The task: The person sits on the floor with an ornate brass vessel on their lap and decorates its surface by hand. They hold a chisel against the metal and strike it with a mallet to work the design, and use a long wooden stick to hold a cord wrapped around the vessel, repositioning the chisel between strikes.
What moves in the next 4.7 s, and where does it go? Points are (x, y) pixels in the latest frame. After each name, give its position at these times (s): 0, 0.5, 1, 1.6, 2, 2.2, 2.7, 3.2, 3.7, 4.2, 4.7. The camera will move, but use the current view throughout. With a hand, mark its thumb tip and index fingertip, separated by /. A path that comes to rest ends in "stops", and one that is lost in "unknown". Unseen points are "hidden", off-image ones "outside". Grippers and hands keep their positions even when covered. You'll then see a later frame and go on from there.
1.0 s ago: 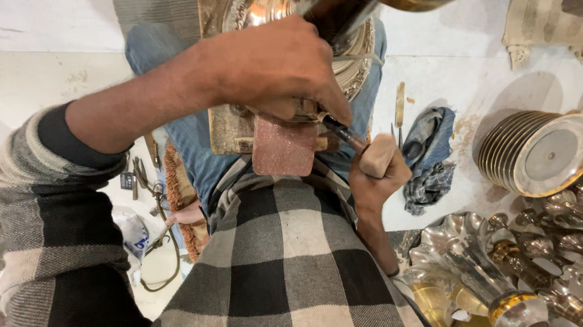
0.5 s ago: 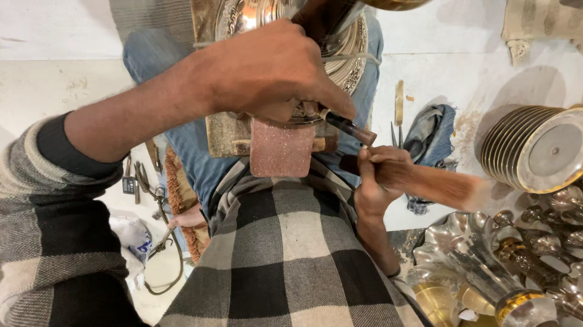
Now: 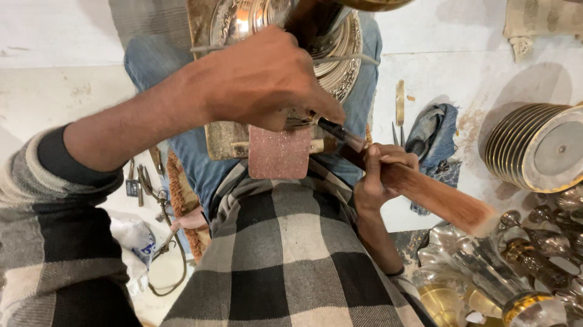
metal chisel with black grip: (339, 133) (333, 134) (268, 42) (280, 88) hidden hidden hidden hidden hidden hidden hidden
long wooden mallet stick: (419, 187) (403, 184) (397, 184) (397, 88) (243, 75) (288, 73) (232, 51) (233, 60) (232, 62) (217, 52) (243, 59)
left hand: (303, 122)/(339, 114) (293, 107)/(336, 114) (293, 75)/(298, 44) (279, 86)/(281, 69) (270, 105)/(270, 87) (266, 97)/(260, 73) (268, 97)/(271, 78) (266, 100)/(269, 75) (277, 103)/(261, 80) (266, 100)/(261, 72) (266, 94)/(253, 62)
right hand: (371, 147)/(378, 155) (358, 152)/(368, 151) (342, 163)/(354, 159) (353, 151)/(366, 143) (413, 148)/(415, 101) (428, 127)/(445, 86) (416, 111)/(422, 54) (398, 139)/(408, 88) (396, 149)/(388, 85) (385, 112)/(383, 47) (411, 118)/(415, 68)

